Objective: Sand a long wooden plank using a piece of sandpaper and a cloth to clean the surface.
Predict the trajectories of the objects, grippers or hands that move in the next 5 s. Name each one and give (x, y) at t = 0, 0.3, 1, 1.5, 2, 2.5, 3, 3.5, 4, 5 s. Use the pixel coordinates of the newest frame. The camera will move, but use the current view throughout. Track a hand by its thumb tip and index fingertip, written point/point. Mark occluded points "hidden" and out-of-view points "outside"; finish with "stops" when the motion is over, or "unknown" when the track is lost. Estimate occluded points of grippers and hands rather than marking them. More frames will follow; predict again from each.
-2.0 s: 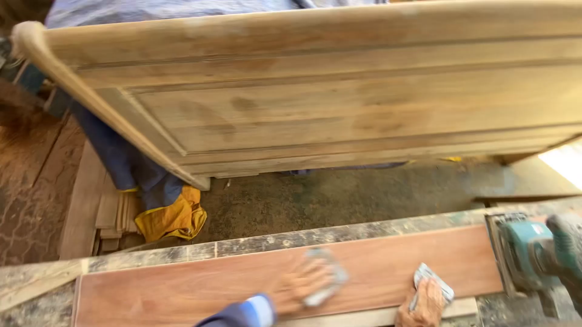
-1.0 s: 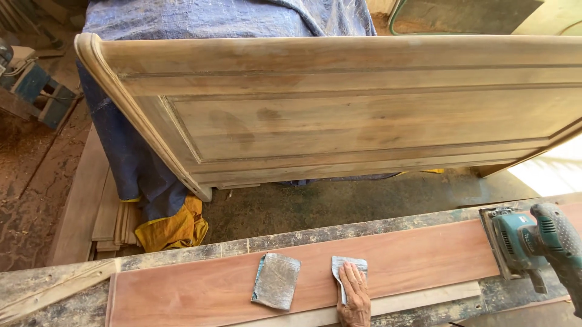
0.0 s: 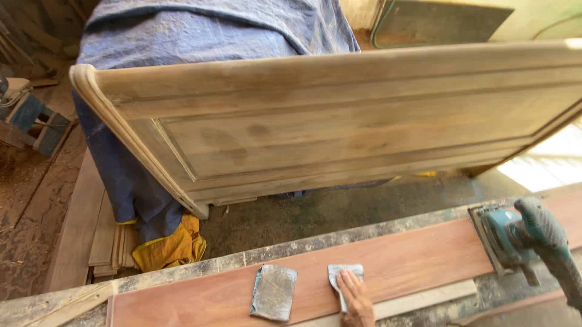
gray sandpaper block with teal edge: (274, 292) (273, 288) (233, 303) (354, 265) (277, 276) (273, 278) (272, 276) (264, 276) stops
folded pale blue sanding cloth: (345, 282) (375, 254) (284, 283) (422, 251) (350, 261) (354, 263) (342, 259) (347, 276) (349, 282) (353, 287)
right hand: (349, 298)/(341, 277) (364, 265)/(369, 246) (293, 291)/(293, 266) (410, 254)/(415, 243) (354, 272)/(348, 255) (359, 268)/(356, 255) (350, 274)/(344, 249) (355, 274)/(361, 258) (353, 286)/(355, 269) (348, 287)/(348, 281)

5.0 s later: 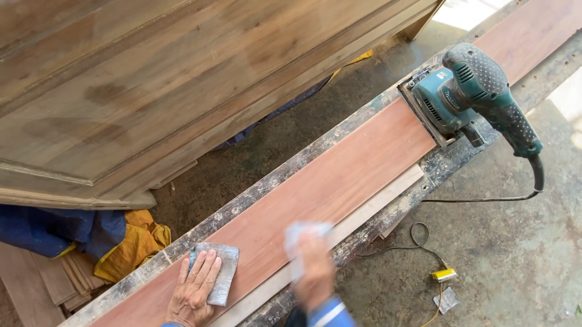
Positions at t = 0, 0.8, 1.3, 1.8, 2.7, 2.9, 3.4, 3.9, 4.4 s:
gray sandpaper block with teal edge: (213, 272) (210, 273) (275, 262) (266, 262) (238, 273) (238, 274) (236, 274) (236, 276) (317, 212)
folded pale blue sanding cloth: (307, 246) (333, 230) (356, 210) (339, 230) (316, 208) (361, 156) (359, 155) (353, 161) (396, 159)
left hand: (212, 285)/(216, 258) (203, 288)/(212, 259) (277, 267)/(281, 245) (263, 273)/(269, 245) (240, 291)/(236, 260) (240, 292)/(236, 261) (243, 286)/(235, 261) (242, 289)/(235, 262) (323, 222)/(315, 197)
right hand: (302, 249)/(301, 242) (322, 237)/(324, 225) (352, 218)/(351, 204) (351, 229)/(340, 213) (322, 207)/(313, 193) (354, 170)/(349, 157) (356, 167)/(351, 152) (348, 177)/(343, 161) (387, 171)/(386, 158)

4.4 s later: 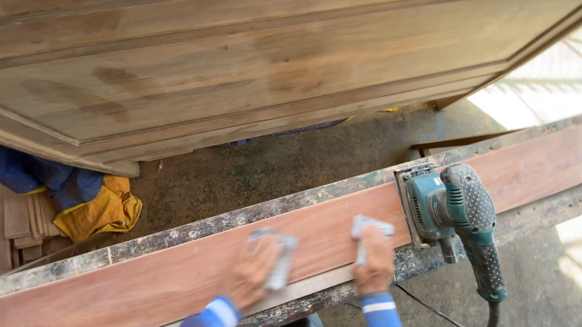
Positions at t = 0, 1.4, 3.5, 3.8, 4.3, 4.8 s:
gray sandpaper block with teal edge: (272, 258) (357, 207) (179, 274) (177, 274) (176, 281) (64, 315)
folded pale blue sanding cloth: (371, 235) (395, 229) (334, 251) (279, 272) (241, 287) (108, 326)
left hand: (275, 270)/(275, 244) (340, 218)/(359, 199) (170, 284)/(181, 274) (163, 288)/(180, 273) (156, 291)/(186, 271) (71, 319)/(82, 311)
right hand: (357, 243)/(361, 230) (380, 237)/(388, 222) (314, 255)/(328, 243) (273, 275)/(278, 265) (240, 296)/(245, 277) outside/(127, 316)

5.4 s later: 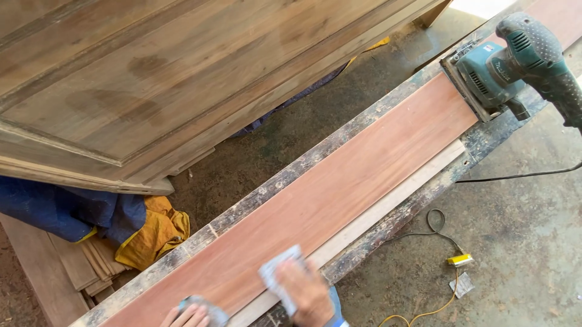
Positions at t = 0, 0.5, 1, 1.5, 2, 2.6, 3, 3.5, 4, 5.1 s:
gray sandpaper block with teal edge: (204, 314) (343, 226) (410, 170) (406, 177) (318, 250) (379, 200) (360, 221) (345, 227) (412, 165) (257, 237)
folded pale blue sanding cloth: (285, 275) (411, 170) (459, 131) (462, 129) (464, 129) (459, 135) (459, 129) (462, 127) (460, 129) (307, 227)
left hand: (204, 319)/(212, 311) (325, 239)/(347, 216) (393, 184)/(413, 161) (391, 185)/(409, 163) (312, 262)/(321, 241) (364, 213)/(380, 188) (352, 229)/(365, 205) (342, 227)/(356, 208) (398, 179)/(410, 155) (252, 250)/(258, 223)
right hand: (286, 277)/(283, 266) (399, 177)/(402, 166) (446, 140)/(449, 130) (449, 137)/(454, 125) (450, 139)/(456, 127) (448, 142)/(452, 133) (447, 140)/(451, 130) (450, 138)/(454, 126) (450, 138)/(453, 128) (322, 228)/(318, 210)

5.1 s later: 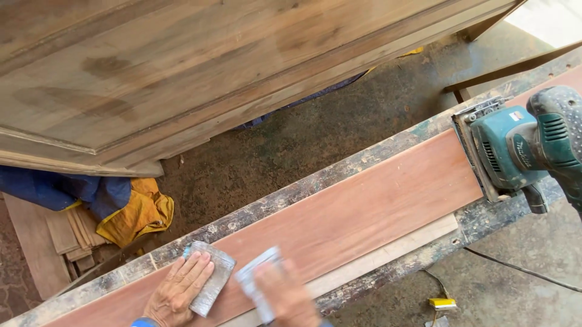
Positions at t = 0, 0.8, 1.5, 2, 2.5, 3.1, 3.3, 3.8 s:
gray sandpaper block with teal edge: (206, 276) (204, 275) (419, 185) (346, 238) (203, 286) (168, 304) (170, 303) (167, 299)
folded pale blue sanding cloth: (261, 279) (313, 244) (465, 198) (465, 196) (461, 200) (354, 195) (220, 267) (212, 261)
left hand: (200, 288)/(210, 262) (196, 290)/(207, 262) (402, 201)/(420, 177) (340, 246)/(351, 223) (209, 291)/(211, 270) (164, 314)/(169, 289) stops
right hand: (280, 281)/(277, 262) (311, 256)/(317, 235) (445, 206)/(456, 192) (444, 205)/(456, 191) (437, 208)/(443, 194) (332, 211)/(334, 195) (239, 273)/(230, 249) (203, 286)/(197, 266)

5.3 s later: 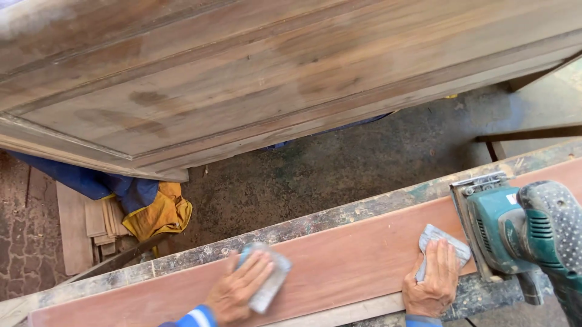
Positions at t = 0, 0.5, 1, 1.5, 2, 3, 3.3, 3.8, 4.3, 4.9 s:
gray sandpaper block with teal edge: (263, 276) (287, 267) (398, 236) (348, 256) (356, 245) (347, 269) (419, 223) (268, 297) outside outside
folded pale blue sanding cloth: (443, 248) (440, 248) (441, 251) (439, 248) (438, 251) (443, 255) (444, 259) (435, 265) (175, 314) (149, 316)
left hand: (257, 294)/(274, 264) (276, 277)/(295, 255) (378, 251)/(399, 228) (334, 265)/(356, 242) (342, 255)/(368, 233) (336, 278)/(360, 255) (396, 238)/(422, 215) (255, 313)/(277, 288) outside/(120, 322) outside/(105, 322)
right hand: (422, 255)/(432, 241) (422, 255)/(431, 241) (420, 255)/(431, 242) (418, 255)/(429, 241) (419, 259)/(429, 245) (422, 262)/(436, 249) (421, 262)/(434, 249) (408, 268)/(421, 257) (190, 326)/(181, 304) (159, 319)/(153, 307)

